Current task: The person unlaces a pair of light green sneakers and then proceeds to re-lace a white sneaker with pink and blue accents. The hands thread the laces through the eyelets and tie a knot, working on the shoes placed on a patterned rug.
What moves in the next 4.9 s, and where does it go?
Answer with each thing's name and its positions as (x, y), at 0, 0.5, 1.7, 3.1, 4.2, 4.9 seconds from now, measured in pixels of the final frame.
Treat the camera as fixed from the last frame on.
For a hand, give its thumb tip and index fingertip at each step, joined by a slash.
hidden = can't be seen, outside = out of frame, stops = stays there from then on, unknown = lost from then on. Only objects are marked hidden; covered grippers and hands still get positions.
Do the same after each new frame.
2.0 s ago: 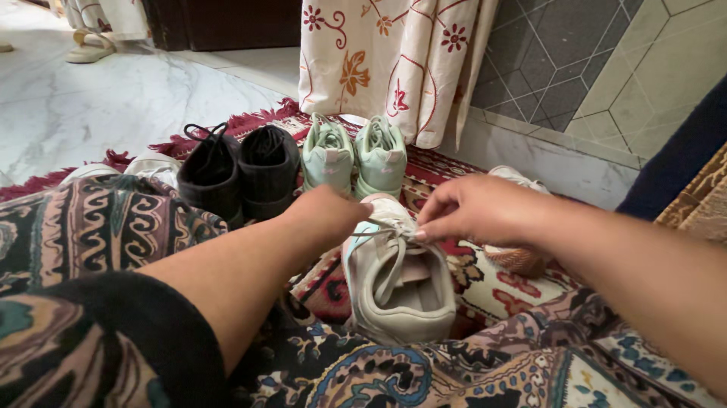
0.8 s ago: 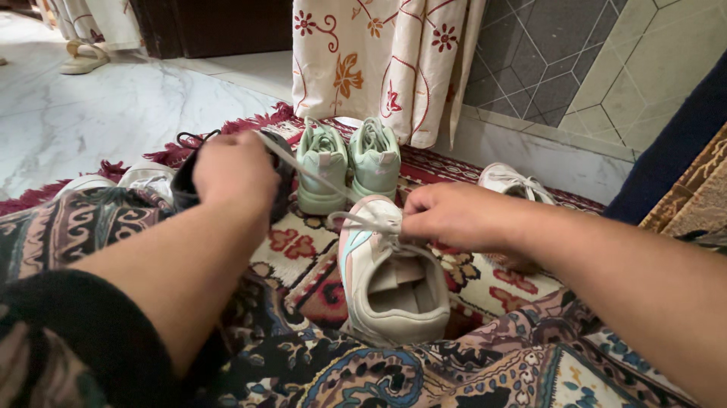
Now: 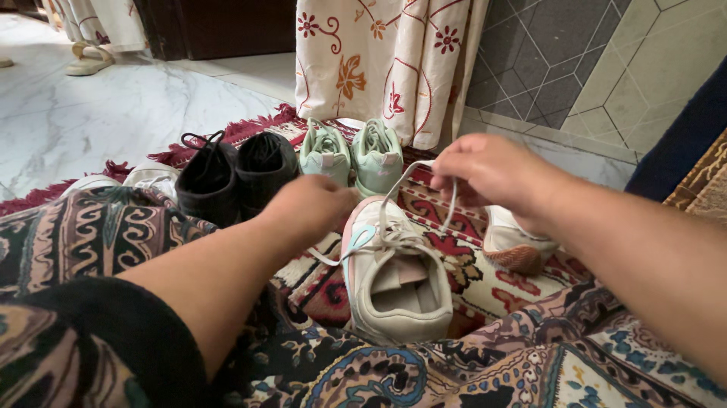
white shoelace: (386, 221) (398, 240) (400, 230) (363, 230) (407, 233) (400, 237)
left hand: (354, 200)/(344, 209) (393, 240)/(380, 241) (355, 156)/(359, 186) (278, 157)/(277, 159) (416, 250)/(401, 221) (407, 202)/(390, 232)
right hand: (439, 165)/(436, 173) (409, 239)/(411, 235) (526, 87)/(519, 102) (423, 271)/(440, 247) (421, 257)/(434, 235) (419, 262)/(438, 239)

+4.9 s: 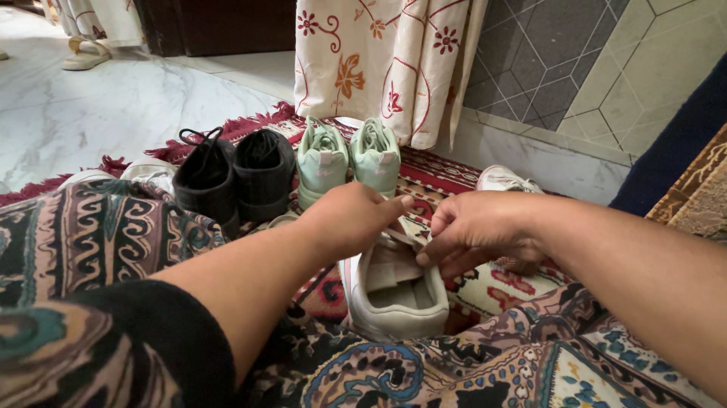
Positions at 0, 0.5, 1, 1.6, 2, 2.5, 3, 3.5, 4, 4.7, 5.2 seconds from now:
white sneaker with pink and blue accents: (393, 274) (393, 271) (392, 271) (392, 269) (393, 269) (395, 276) (392, 270) (391, 271) (394, 280) (393, 257) (404, 242)
white shoelace: (400, 236) (385, 217) (409, 235) (375, 215) (369, 235) (372, 229) (376, 221) (347, 219) (389, 214) (384, 235) (398, 214)
left hand: (408, 200)/(390, 230) (367, 157)/(387, 190) (407, 227)/(386, 242) (341, 148)/(353, 163) (333, 187)/(309, 190) (405, 242)/(394, 238) (350, 159)/(339, 165) (265, 121)/(266, 135) (400, 104)/(406, 114) (370, 233)/(362, 236) (388, 217)/(377, 227)
right hand: (419, 260)/(437, 238) (417, 260)/(435, 240) (417, 261)/(435, 241) (417, 260)/(434, 242) (421, 262)/(435, 242) (417, 264)/(437, 242) (418, 262)/(435, 242) (420, 265)/(436, 247) (410, 262)/(425, 246) (418, 206)/(436, 233) (412, 249)/(425, 230)

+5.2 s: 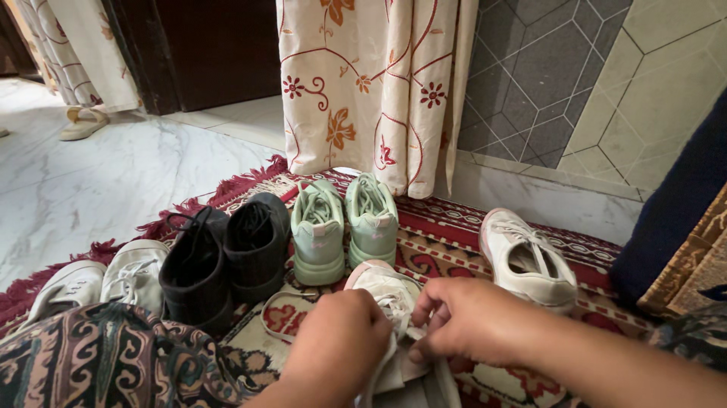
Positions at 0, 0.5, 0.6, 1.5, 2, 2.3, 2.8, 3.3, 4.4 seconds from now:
white shoelace: (392, 312) (397, 308) (392, 308) (388, 309) (379, 303) (378, 306) (365, 322) (382, 317) (353, 306)
left hand: (381, 318)/(371, 326) (383, 300)/(372, 307) (372, 300)/(363, 299) (380, 329)/(373, 318) (355, 285)/(347, 290) (357, 285)/(347, 295) (329, 279)/(330, 281) (362, 323)/(356, 330) (301, 267)/(301, 275)

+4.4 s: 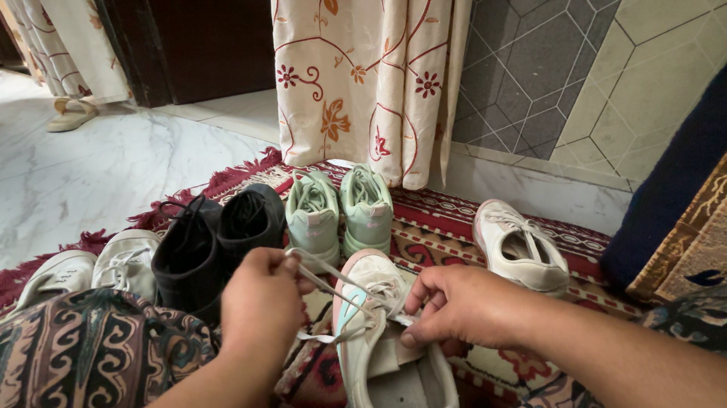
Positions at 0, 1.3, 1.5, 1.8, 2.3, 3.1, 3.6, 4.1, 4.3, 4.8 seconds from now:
white shoelace: (350, 297) (378, 300) (364, 305) (345, 300) (361, 310) (366, 308) (367, 305) (381, 299) (381, 299) (340, 283)
left hand: (296, 258)/(296, 267) (358, 312)/(350, 311) (330, 279)/(319, 287) (263, 253)/(258, 261) (329, 272)/(326, 279) (327, 284)/(318, 285) (347, 285)/(336, 290) (359, 317)/(353, 312) (351, 301)/(343, 306) (262, 207)/(279, 217)
right hand: (403, 341)/(415, 316) (403, 343)/(414, 314) (406, 344)/(414, 315) (406, 342)/(415, 315) (405, 341)/(416, 315) (403, 343)/(416, 315) (405, 342)/(417, 316) (420, 319)/(422, 304) stops

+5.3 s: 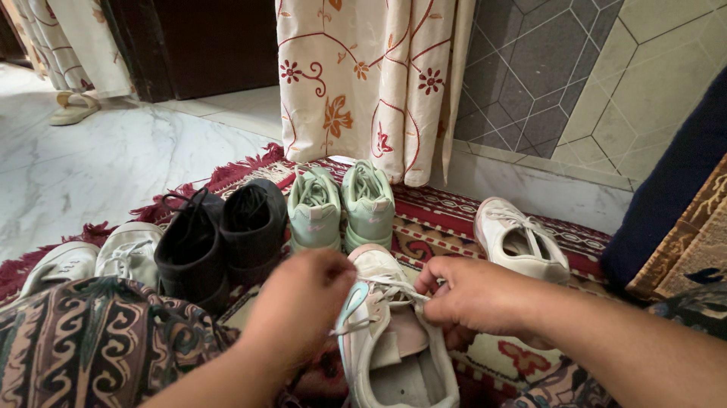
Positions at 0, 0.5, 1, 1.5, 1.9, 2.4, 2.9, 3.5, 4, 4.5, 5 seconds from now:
white shoelace: (375, 290) (380, 283) (403, 292) (408, 292) (395, 284) (376, 290) (373, 292) (365, 290) (358, 287) (365, 294) (407, 283)
left hand: (353, 279)/(347, 275) (408, 327)/(394, 300) (404, 281)/(394, 288) (415, 277)/(387, 326) (398, 242)/(385, 301) (365, 229)/(378, 252) (352, 221)/(371, 241) (314, 197)/(338, 214) (267, 217)/(289, 227) (332, 283)/(280, 272) (402, 319)/(399, 284)

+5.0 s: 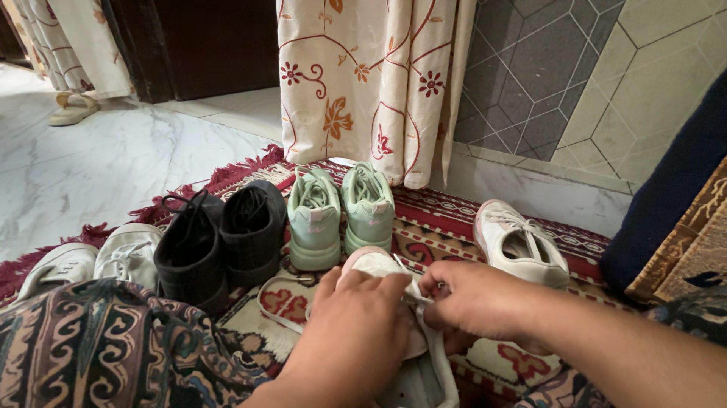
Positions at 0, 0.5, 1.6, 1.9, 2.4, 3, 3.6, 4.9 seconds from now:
white sneaker with pink and blue accents: (407, 334) (407, 336) (404, 345) (399, 339) (390, 334) stops
white shoelace: (409, 286) (416, 298) (394, 298) (396, 282) (361, 314) (365, 310) (385, 294) (377, 294)
left hand: (403, 322)/(400, 286) (397, 311)/(390, 303) (406, 300)/(389, 295) (391, 290)/(373, 286) (313, 243)/(309, 253) (325, 277)/(317, 263) (380, 312)/(352, 325) (302, 245)/(318, 259)
right hand: (424, 316)/(422, 300) (421, 319)/(422, 301) (421, 318)/(413, 297) (418, 315)/(413, 299) (419, 315)/(410, 294) (421, 316)/(412, 295) (421, 317)/(412, 297) (427, 234)/(417, 239)

